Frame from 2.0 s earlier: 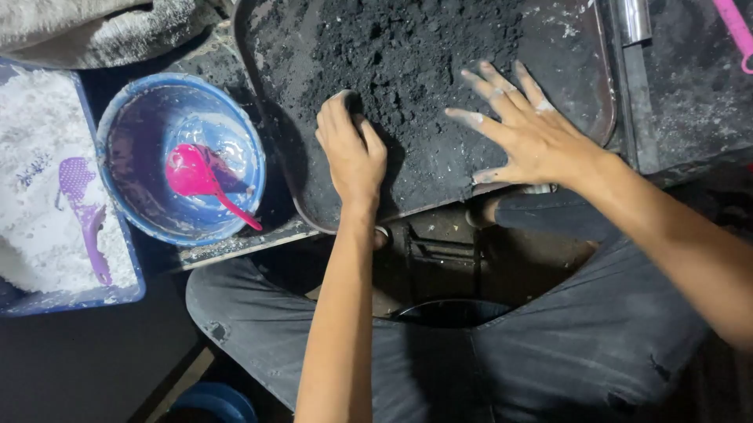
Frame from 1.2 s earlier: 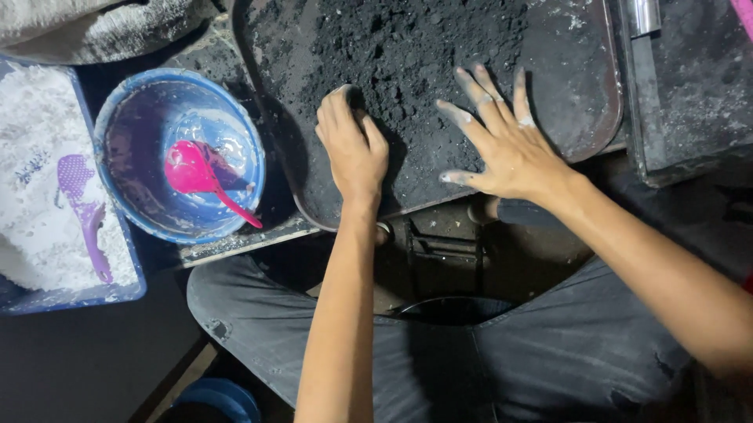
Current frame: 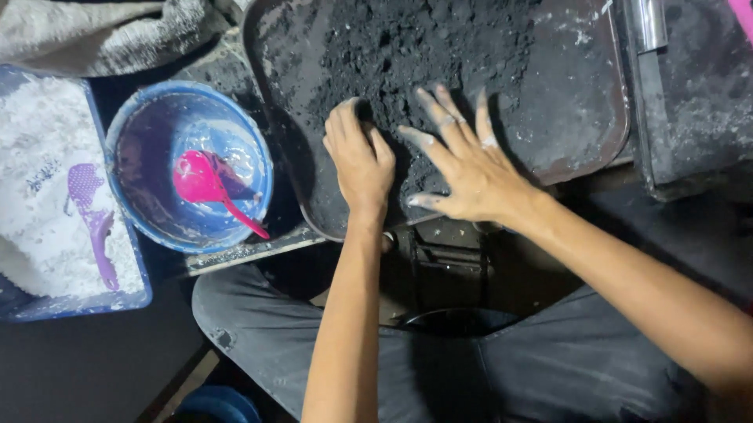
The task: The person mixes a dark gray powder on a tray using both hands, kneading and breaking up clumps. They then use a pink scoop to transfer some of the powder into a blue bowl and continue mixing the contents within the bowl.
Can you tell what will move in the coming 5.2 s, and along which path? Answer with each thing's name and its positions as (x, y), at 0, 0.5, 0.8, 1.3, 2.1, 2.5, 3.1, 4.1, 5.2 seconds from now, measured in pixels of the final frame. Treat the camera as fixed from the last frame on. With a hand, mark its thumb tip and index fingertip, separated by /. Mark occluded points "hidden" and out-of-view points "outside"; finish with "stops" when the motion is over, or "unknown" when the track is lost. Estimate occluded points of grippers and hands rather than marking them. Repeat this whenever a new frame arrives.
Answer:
dark gray powder: (424, 76) (424, 86) (421, 101) (425, 105) (423, 103) (422, 103) (425, 89) (413, 82) (418, 77)
left hand: (370, 132)/(362, 104) (371, 135)/(360, 105) (371, 134)/(360, 103) (372, 134)/(364, 104) (371, 132)/(363, 103) (373, 133)/(363, 105) (373, 130)/(358, 100) (377, 130)/(371, 105) (450, 111)/(422, 50)
right hand: (412, 208)/(399, 122) (407, 223)/(389, 128) (449, 213)/(423, 124) (528, 140)/(526, 120) (465, 208)/(450, 122) (436, 182)/(440, 100) (466, 57)/(535, 1) (447, 64)/(443, 74) (439, 26)/outside

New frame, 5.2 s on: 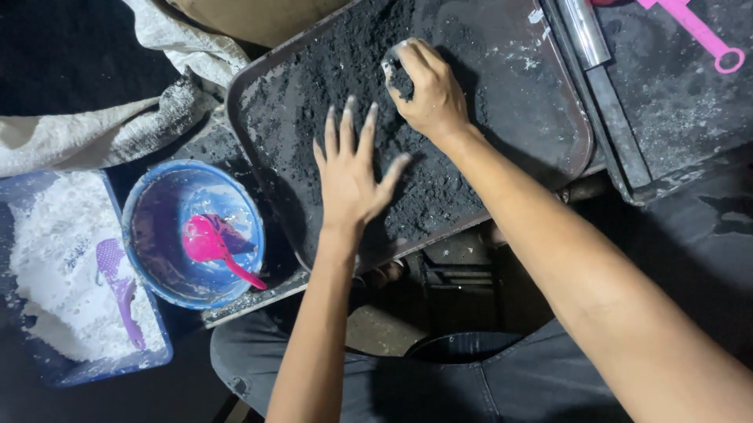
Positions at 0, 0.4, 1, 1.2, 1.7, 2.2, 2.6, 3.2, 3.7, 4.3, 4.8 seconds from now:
left hand: (407, 154)/(374, 105) (374, 160)/(368, 141) (384, 117)/(365, 104) (348, 93)/(335, 44) (334, 70)/(339, 75) (364, 141)/(365, 125) (377, 178)/(377, 166) (365, 77)/(355, 90) (368, 88)/(361, 104) (404, 155)/(401, 158) (380, 123)/(375, 148)
right hand: (391, 78)/(392, 55) (394, 78)/(401, 68) (389, 77)/(399, 69) stops

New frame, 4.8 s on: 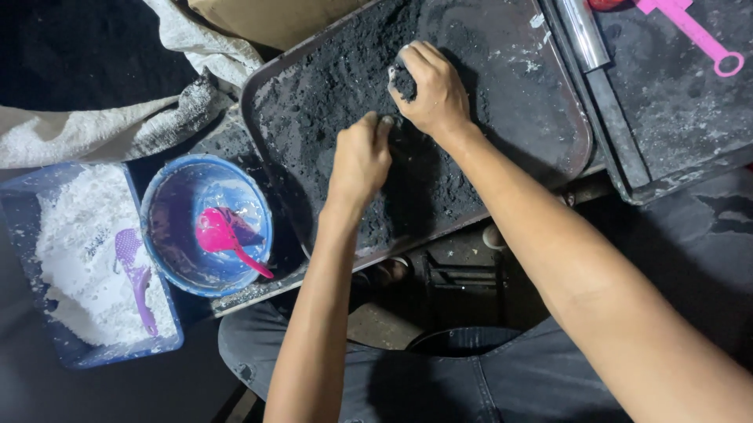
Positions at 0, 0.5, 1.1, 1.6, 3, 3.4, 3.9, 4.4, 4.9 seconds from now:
dark gray powder: (379, 125) (380, 126) (382, 122) (384, 122) (384, 122) (380, 122) (370, 137) (374, 145) (377, 136)
left hand: (388, 120)/(382, 144) (372, 102)/(360, 94) (381, 136)/(362, 124) (368, 113)/(350, 139) (364, 137)/(355, 158) (369, 144)/(355, 136) (369, 168)/(339, 130) (406, 181)/(342, 111) (370, 164)/(352, 122)
right hand: (392, 79)/(402, 69) (393, 80)/(403, 69) (392, 80)/(403, 67) (392, 80)/(403, 67) (392, 79)/(405, 69) (390, 71)/(398, 66) (378, 98)/(392, 71) (394, 161)/(383, 80) (411, 142)/(387, 111)

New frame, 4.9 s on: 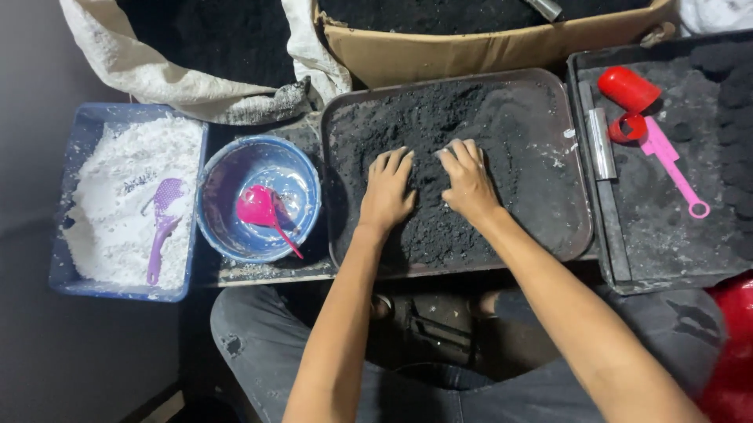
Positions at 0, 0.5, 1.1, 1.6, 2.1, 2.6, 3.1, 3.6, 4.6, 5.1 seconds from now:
left hand: (413, 193)/(412, 156) (408, 192)/(407, 178) (414, 178)/(409, 150) (409, 157)/(387, 127) (412, 162)/(411, 147) (406, 160)/(397, 140) (404, 160)/(399, 145) (408, 158)/(400, 144) (400, 161)/(400, 144) (400, 162)/(400, 145)
right hand: (449, 189)/(441, 157) (443, 162)/(444, 168) (466, 197)/(457, 158) (447, 133)/(455, 115) (415, 168)/(427, 170) (422, 141)/(421, 147) (419, 155)/(432, 137) (425, 161)/(432, 160) (413, 127)/(424, 122) (422, 185)/(433, 181)

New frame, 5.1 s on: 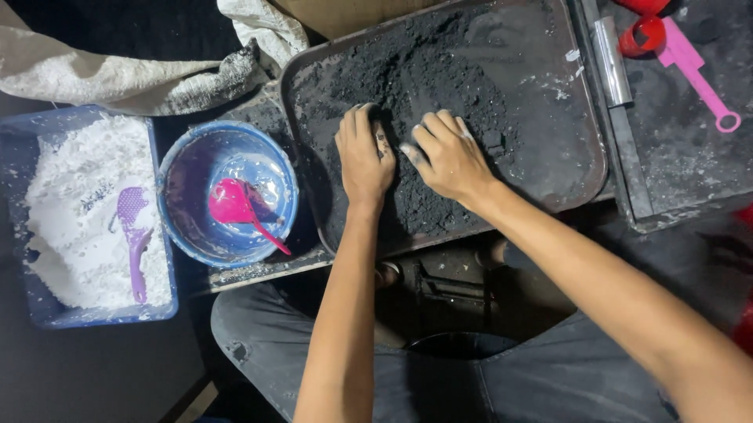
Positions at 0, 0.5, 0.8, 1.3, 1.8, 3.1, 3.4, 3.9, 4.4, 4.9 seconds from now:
left hand: (377, 126)/(374, 106) (376, 127)/(370, 108) (376, 129)/(371, 109) (381, 136)/(374, 107) (377, 135)/(373, 109) (382, 134)/(378, 108) (381, 135)/(376, 107) (384, 133)/(377, 107) (387, 141)/(380, 111) (382, 135)/(378, 109)
right hand: (408, 148)/(420, 141) (401, 136)/(403, 128) (402, 108)/(400, 105) (390, 99)/(399, 91) (414, 141)/(427, 140) (462, 57)/(498, 6) (415, 81)/(425, 44) (414, 118)/(433, 125) (414, 96)/(427, 99) (457, 166)/(449, 140)

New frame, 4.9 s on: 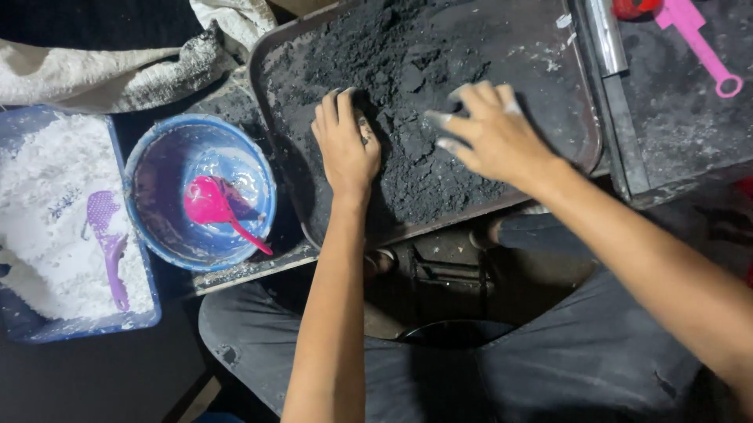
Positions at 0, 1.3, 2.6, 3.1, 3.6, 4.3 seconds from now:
left hand: (360, 122)/(354, 93) (360, 121)/(354, 94) (370, 105)/(365, 90) (377, 107)/(370, 93) (371, 113)/(367, 100) (366, 114)/(365, 97)
right hand: (442, 150)/(432, 123) (475, 158)/(446, 145) (394, 134)/(402, 67) (396, 102)/(402, 108) (384, 96)/(391, 79) (421, 95)/(443, 77)

